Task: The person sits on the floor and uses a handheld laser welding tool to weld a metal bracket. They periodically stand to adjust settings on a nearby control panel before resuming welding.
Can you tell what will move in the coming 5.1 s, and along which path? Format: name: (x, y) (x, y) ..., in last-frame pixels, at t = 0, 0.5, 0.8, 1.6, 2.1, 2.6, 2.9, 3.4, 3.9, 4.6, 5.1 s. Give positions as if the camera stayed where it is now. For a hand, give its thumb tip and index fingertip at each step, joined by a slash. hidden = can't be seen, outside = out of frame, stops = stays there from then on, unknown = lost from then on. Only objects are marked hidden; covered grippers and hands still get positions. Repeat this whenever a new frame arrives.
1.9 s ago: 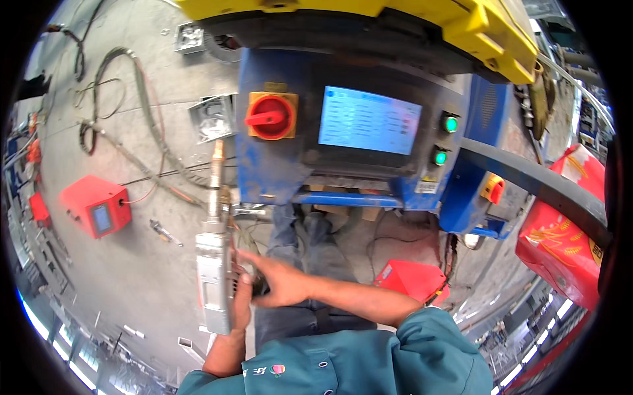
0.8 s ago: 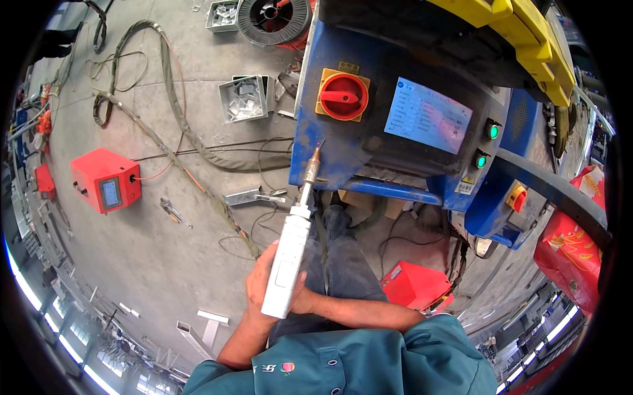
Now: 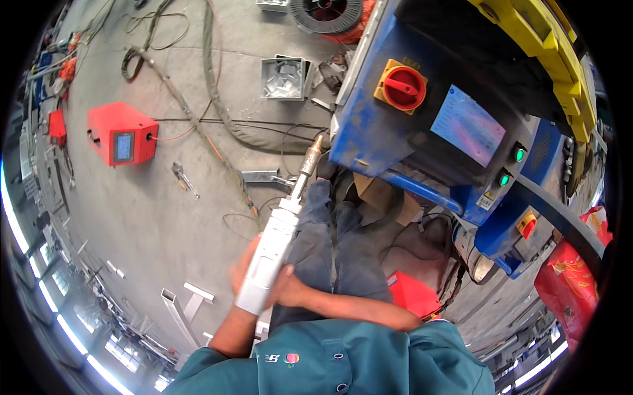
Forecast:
silver handheld laser welding gun: (274, 242) (218, 265) (219, 222) (255, 205) (254, 207) (245, 201) (246, 201) (249, 203) (251, 205) (247, 201) (250, 199)
left hand: (290, 267)/(261, 236) (223, 287)/(208, 263) (217, 239)/(210, 221) (246, 215)/(247, 204) (245, 216)/(247, 206) (240, 209)/(242, 196) (240, 208)/(242, 196) (244, 211)/(245, 198) (244, 213)/(246, 199) (242, 208)/(243, 194) (246, 207)/(246, 193)
right hand: (258, 291)/(251, 278) (205, 307)/(202, 285) (203, 277)/(211, 262) (230, 276)/(225, 268) (236, 244)/(235, 240) (237, 243)/(235, 234) (237, 242)/(236, 232) (236, 242)/(237, 232) (234, 246)/(237, 231) (237, 238)/(239, 234) (238, 235)/(240, 233)

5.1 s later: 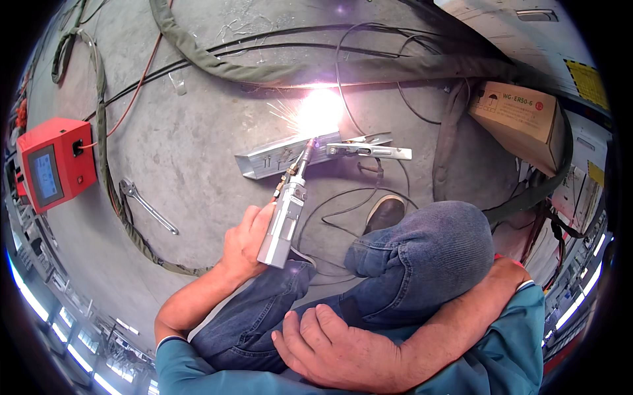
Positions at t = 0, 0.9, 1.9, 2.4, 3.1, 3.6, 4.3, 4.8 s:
silver handheld laser welding gun: (287, 212) (269, 220) (279, 222) (286, 223) (284, 225) (280, 224) (271, 225) (270, 224)
left hand: (280, 235)/(275, 202) (263, 239)/(259, 207) (275, 239)/(270, 207) (277, 244)/(272, 209) (278, 246)/(272, 210) (280, 252)/(268, 210) (262, 244)/(262, 213) (261, 244)/(262, 212)
right hand: (301, 340)/(309, 334) (304, 357)/(283, 333) (307, 361)/(283, 337) unknown

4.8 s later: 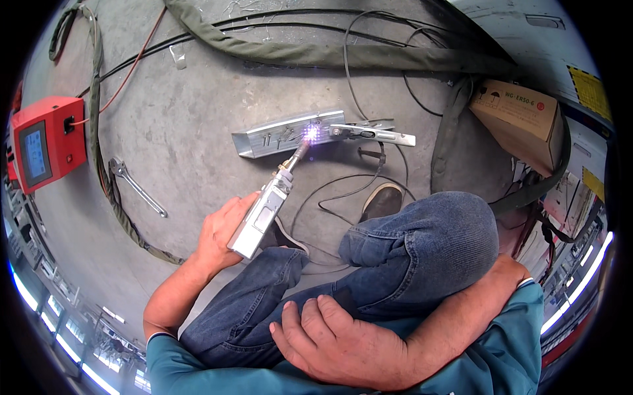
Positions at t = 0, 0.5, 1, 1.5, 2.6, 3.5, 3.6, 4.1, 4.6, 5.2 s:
silver handheld laser welding gun: (267, 205) (266, 206) (267, 207) (261, 214) (274, 222) (274, 209) (274, 209) (275, 210) (256, 206) (40, 209)
left hand: (256, 227)/(259, 192) (256, 225)/(259, 192) (257, 229)/(257, 195) (255, 236)/(253, 199) (266, 241)/(262, 201) (272, 235)/(265, 196) (272, 235)/(265, 196) (275, 238)/(265, 195) (247, 228)/(248, 195) (74, 347)/(40, 170)
right hand: outside (306, 379)/(314, 335) (308, 345)/(282, 323) (309, 345)/(300, 326) (310, 345)/(276, 330) unknown

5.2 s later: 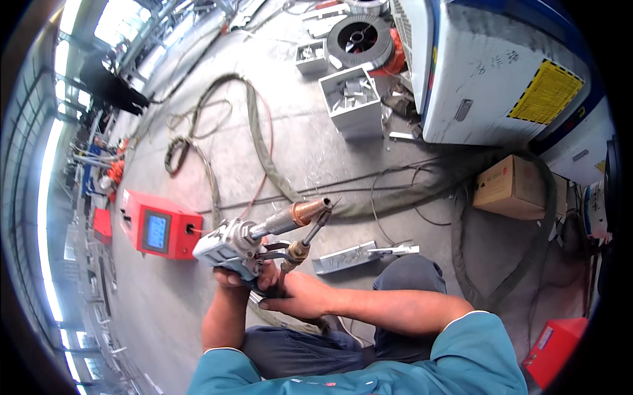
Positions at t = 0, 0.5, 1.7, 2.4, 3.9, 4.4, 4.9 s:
silver handheld laser welding gun: (239, 245) (253, 223) (268, 201) (286, 211) (332, 290) stops
left hand: (228, 281)/(260, 234) (238, 260)/(275, 217) (255, 235)/(293, 208) (304, 244)/(298, 220) (328, 305)/(317, 280) (327, 306)/(319, 284) (328, 306)/(319, 285)
right hand: (265, 306)/(267, 283) (270, 295)/(290, 276) (278, 279)/(297, 269) (281, 280)/(293, 256) (295, 342)/(292, 339) stops

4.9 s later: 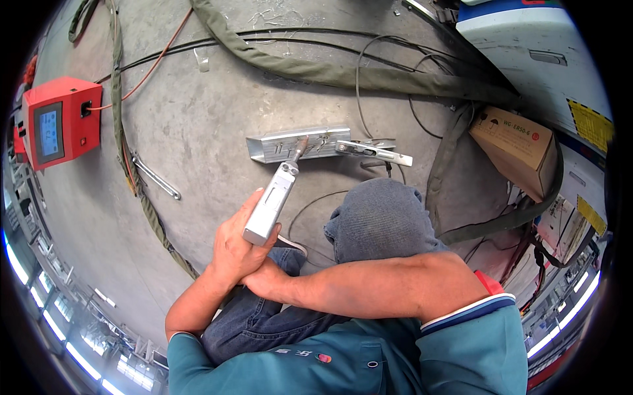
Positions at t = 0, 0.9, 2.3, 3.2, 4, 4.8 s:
silver handheld laser welding gun: (275, 196) (252, 172) (512, 11) (539, 147) (534, 184) (511, 212)
metal pliers with worn yellow handle: (130, 176) (130, 176) (140, 162) (66, 163) hidden hidden
left hand: (277, 228)/(263, 194) (256, 216)/(226, 180) (148, 170)/(149, 170) (174, 160)/(161, 135) unknown
right hand: (232, 271)/(231, 262) (230, 256)/(230, 239) (426, 252)/(385, 153) (513, 254)/(416, 261) (512, 280)/(418, 280) (514, 285)/(423, 282)

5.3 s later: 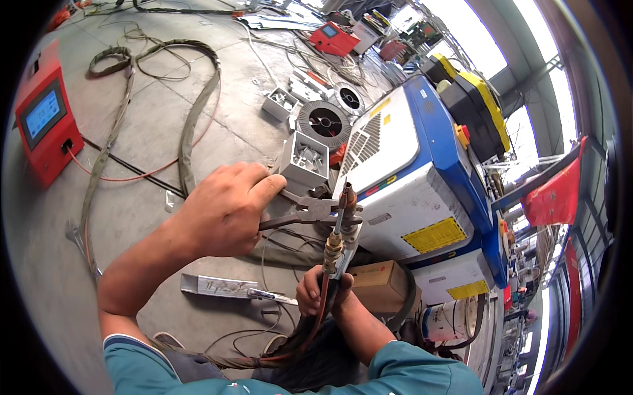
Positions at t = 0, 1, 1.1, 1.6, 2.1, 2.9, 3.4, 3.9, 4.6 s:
silver handheld laser welding gun: (342, 245) (333, 247) (332, 248) (330, 248) (328, 249) (329, 248) (326, 251) (306, 254) (301, 260)
metal pliers with worn yellow handle: (312, 209) (301, 218) (300, 218) (296, 218) (296, 219) (299, 220) (297, 216) (278, 204) (273, 213)
left hand: (258, 216)/(277, 185) (249, 219)/(262, 203) (248, 218)/(261, 204) (245, 220)/(256, 207) (246, 222)/(258, 207) (250, 225)/(263, 205) (246, 210)/(267, 180) (233, 175)/(254, 165) (225, 188)/(247, 176)
right hand: (356, 276)/(314, 293) (350, 254)/(309, 270) (349, 254)/(309, 270) (345, 254)/(307, 270) (345, 255)/(307, 270) (345, 255)/(309, 270) (342, 254)/(304, 274) (322, 253)/(288, 279) (316, 260)/(283, 283)

